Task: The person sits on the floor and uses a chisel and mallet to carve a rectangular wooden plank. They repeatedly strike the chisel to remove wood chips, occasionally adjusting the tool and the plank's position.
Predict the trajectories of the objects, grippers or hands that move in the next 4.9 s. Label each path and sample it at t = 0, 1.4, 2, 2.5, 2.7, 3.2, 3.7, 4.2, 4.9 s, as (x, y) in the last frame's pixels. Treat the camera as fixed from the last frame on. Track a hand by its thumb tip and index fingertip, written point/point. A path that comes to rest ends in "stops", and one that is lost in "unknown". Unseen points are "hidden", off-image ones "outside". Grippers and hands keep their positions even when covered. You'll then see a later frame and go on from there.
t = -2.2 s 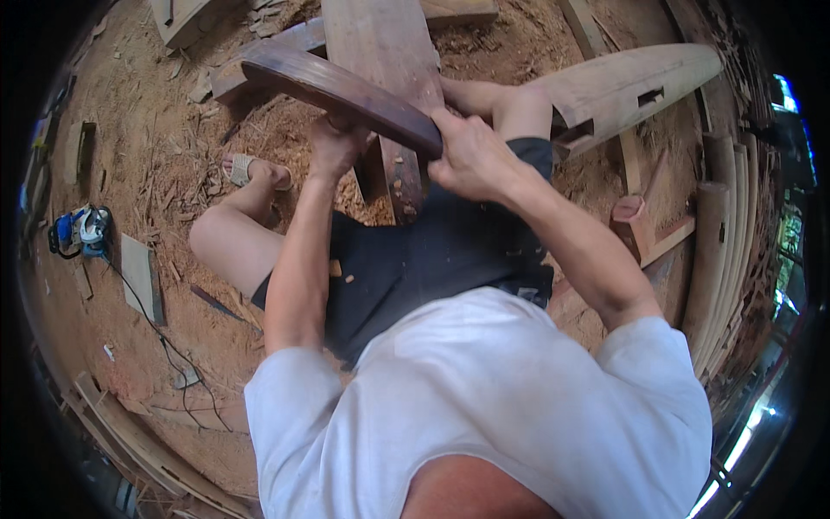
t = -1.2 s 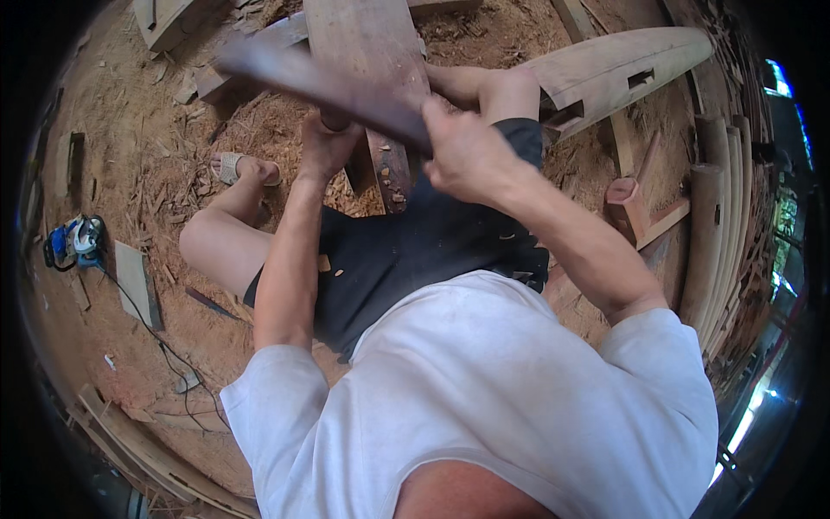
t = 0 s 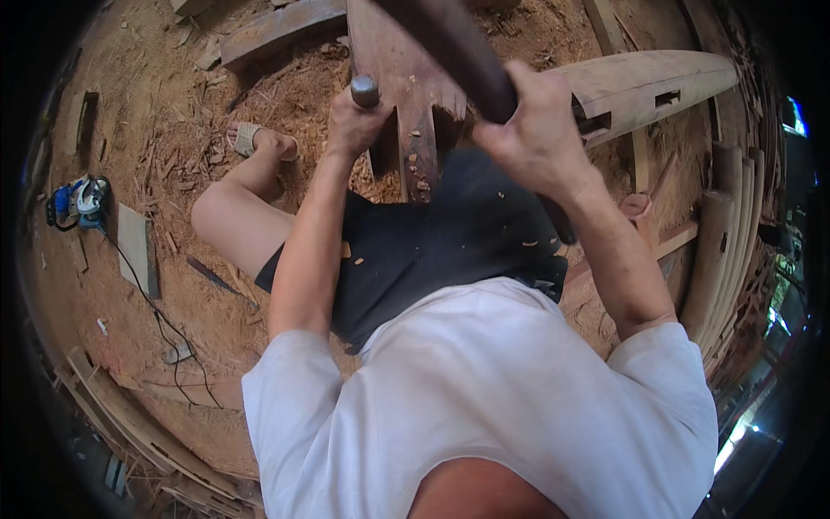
dark wooden club mallet: (460, 52) (518, 57) (405, 56) (405, 60) (423, 65) (379, 80) (413, 63) (418, 79) (533, 45)
chisel with metal-capped handle: (364, 92) (360, 85) (363, 108) (357, 85) (362, 83) (365, 116) (365, 90) (364, 85) (366, 83)
left hand: (390, 103)/(377, 103) (386, 85)/(376, 89) (390, 106)/(380, 105) (381, 83)/(373, 83) (382, 85)/(375, 82) (394, 106)/(383, 103) (387, 94)/(379, 87) (386, 85)/(379, 89) (388, 93)/(378, 93)
right hand: (488, 126)/(496, 92) (527, 118)/(533, 77) (474, 135)/(482, 101) (477, 137)/(477, 96) (485, 137)/(482, 93) (461, 154)/(467, 118) (481, 138)/(482, 102) (489, 150)/(485, 109) (533, 110)/(536, 86)

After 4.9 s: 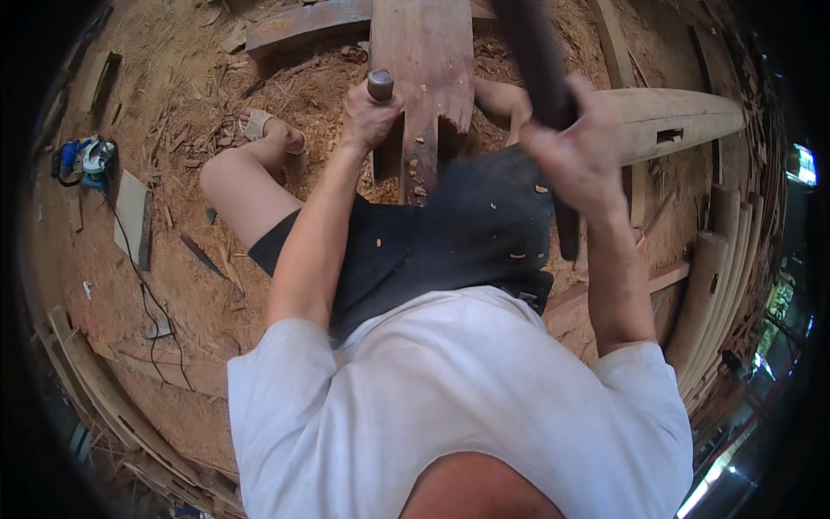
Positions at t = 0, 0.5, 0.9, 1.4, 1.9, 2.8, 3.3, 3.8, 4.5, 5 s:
dark wooden club mallet: (538, 65) (481, 74) (426, 100) (420, 102) (413, 104) (413, 99) (418, 99) (438, 109) (520, 75) (460, 76)
chisel with metal-capped handle: (380, 87) (378, 89) (375, 98) (370, 102) (367, 106) (374, 109) (376, 107) (381, 103) (380, 89) (387, 93)
right hand: (532, 125)/(537, 103) (513, 150)/(521, 121) (485, 172)/(490, 147) (480, 177)/(489, 149) (487, 174)/(494, 147) (479, 165)/(487, 138) (478, 173)/(488, 144) (490, 183)/(503, 159) (519, 129)/(526, 92) (487, 148)/(493, 113)

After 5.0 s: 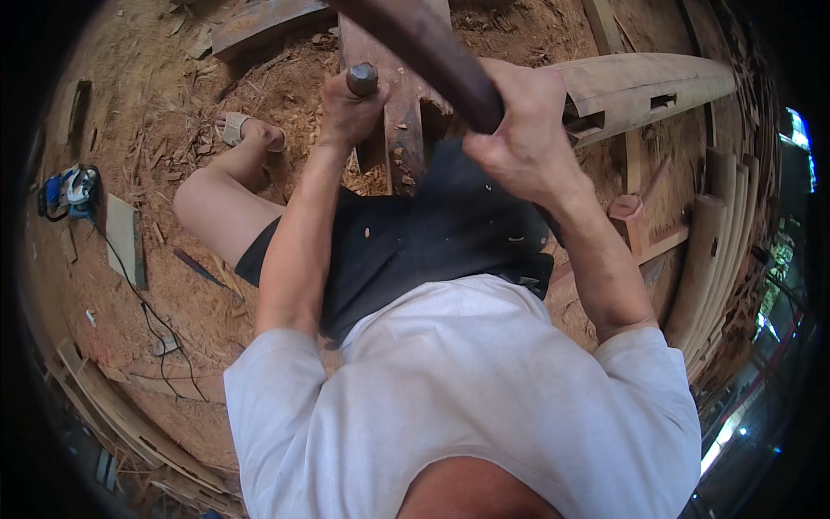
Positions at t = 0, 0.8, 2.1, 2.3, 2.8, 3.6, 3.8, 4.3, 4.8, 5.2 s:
dark wooden club mallet: (438, 56) (376, 74) (508, 44) (401, 58) (451, 49) (446, 52) (435, 56) (401, 66) (396, 93) (429, 56)
chisel with metal-capped handle: (362, 80) (350, 101) (364, 90) (368, 101) (359, 86) (357, 86) (361, 88) (353, 94) stops
left hand: (385, 87)/(379, 86) (379, 95)/(372, 91) (388, 93)/(377, 97) (388, 105)/(381, 107) (377, 96)/(368, 95) (376, 97)/(369, 98) (380, 97)/(368, 96) (378, 99)/(367, 96) stops
right hand: (475, 131)/(478, 94) (450, 154)/(462, 121) (520, 114)/(536, 81) (466, 144)/(482, 114) (484, 122)/(504, 91) (484, 129)/(491, 95) (473, 139)/(489, 103) (469, 148)/(482, 119) (465, 149)/(481, 119) (480, 149)/(490, 124)

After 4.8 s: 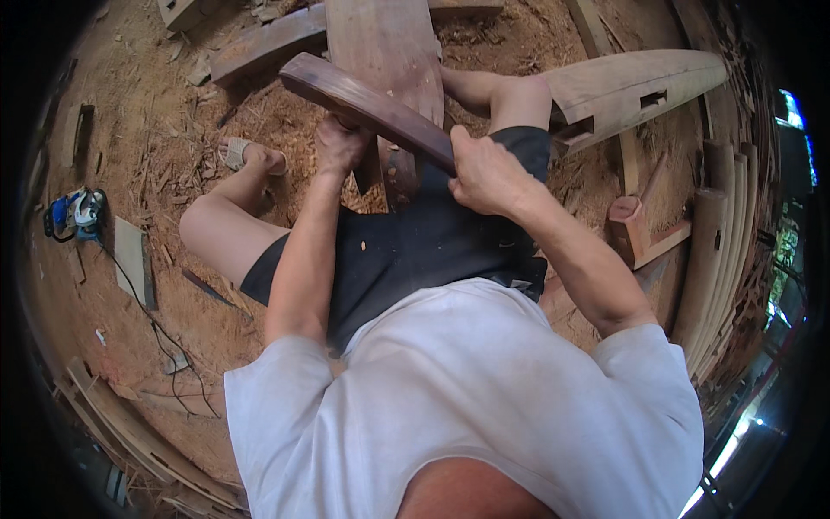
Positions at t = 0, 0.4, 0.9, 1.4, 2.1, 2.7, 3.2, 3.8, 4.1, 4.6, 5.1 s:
dark wooden club mallet: (384, 115) (412, 78) (428, 83) (444, 80) (360, 111) (376, 95) (388, 94) (397, 91) (416, 74) (358, 84) (401, 64)
chisel with metal-capped handle: (346, 122) (349, 116) (337, 112) (361, 125) (360, 141) (357, 135) (348, 137) (338, 127) (348, 117) (350, 124) (346, 108)
left hand: (370, 120)/(359, 119) (366, 124)/(359, 123) (362, 116)/(354, 120) (384, 132)/(377, 129) (385, 140)/(381, 131) (375, 141)/(370, 135) (366, 143)/(362, 140) (367, 132)/(357, 134) (376, 124)/(366, 122) (373, 130)/(369, 124) (370, 118)/(363, 118)
right hand: (453, 165)/(467, 135) (467, 164)/(475, 139) (476, 168)/(479, 134) (477, 154)/(479, 104) (430, 180)/(442, 152) (442, 176)/(451, 144) (445, 177)/(460, 146) (456, 164)/(460, 131) (454, 139)/(462, 102) (434, 149)/(437, 117) (436, 123)/(443, 86)

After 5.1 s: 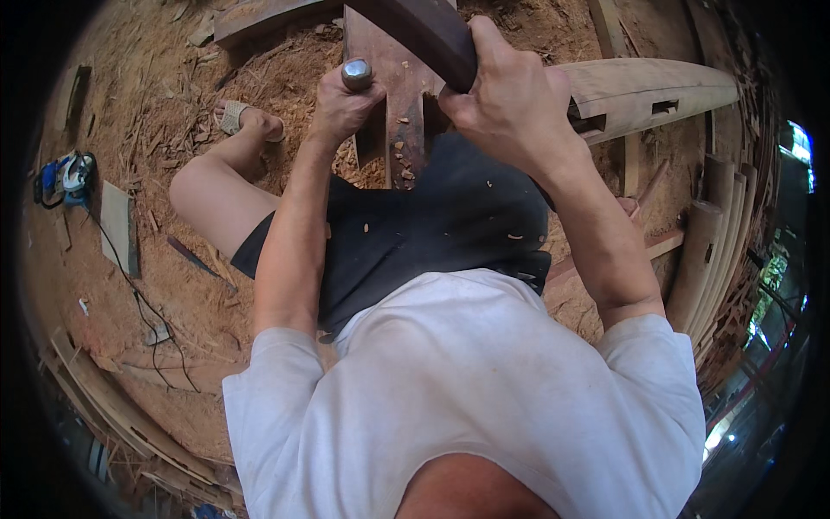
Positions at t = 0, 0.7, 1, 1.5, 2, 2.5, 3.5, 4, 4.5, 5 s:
dark wooden club mallet: (428, 32) (480, 25) (379, 34) (366, 32) (382, 38) (392, 33) (387, 45) (414, 41) (421, 44) (400, 75)
chisel with metal-capped handle: (357, 75) (350, 73) (354, 83) (362, 96) (353, 92) (361, 86) (356, 86) (351, 83) (358, 77) (363, 83)
right hand: (458, 98)/(470, 61) (480, 73)/(486, 25) (454, 108)/(458, 67) (439, 113)/(455, 80) (443, 117)/(453, 80) (455, 113)/(467, 83) (446, 122)/(457, 86) (452, 118)/(460, 82) (461, 126)/(479, 95) (473, 142)/(483, 107)

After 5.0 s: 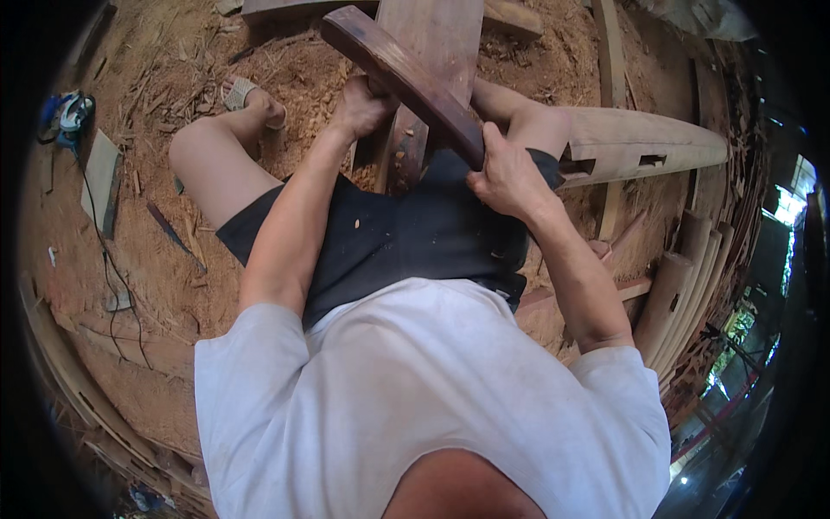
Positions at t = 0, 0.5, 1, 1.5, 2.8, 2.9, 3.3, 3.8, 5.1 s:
dark wooden club mallet: (418, 88) (428, 100) (545, 115) (576, 94) (586, 163) (584, 167) (592, 180) (600, 195) (584, 204)
chisel with metal-capped handle: (377, 88) (381, 102) (270, 98) (315, 105) (375, 37) (452, 40) (525, 40) (519, 55) outside
left hand: (397, 97)/(389, 96) (386, 109)/(382, 101) (298, 92)/(289, 92) (332, 103)/(322, 105) outside outside (555, 56)/(542, 41) (563, 36)/(542, 32) outside
right hand: (472, 164)/(487, 134) (480, 180)/(491, 151) (546, 184)/(558, 169) (561, 181)/(571, 152) (565, 224)/(576, 214) (563, 227)/(574, 218) (559, 235)/(570, 225) (562, 247)/(571, 235) (556, 254)/(567, 248)

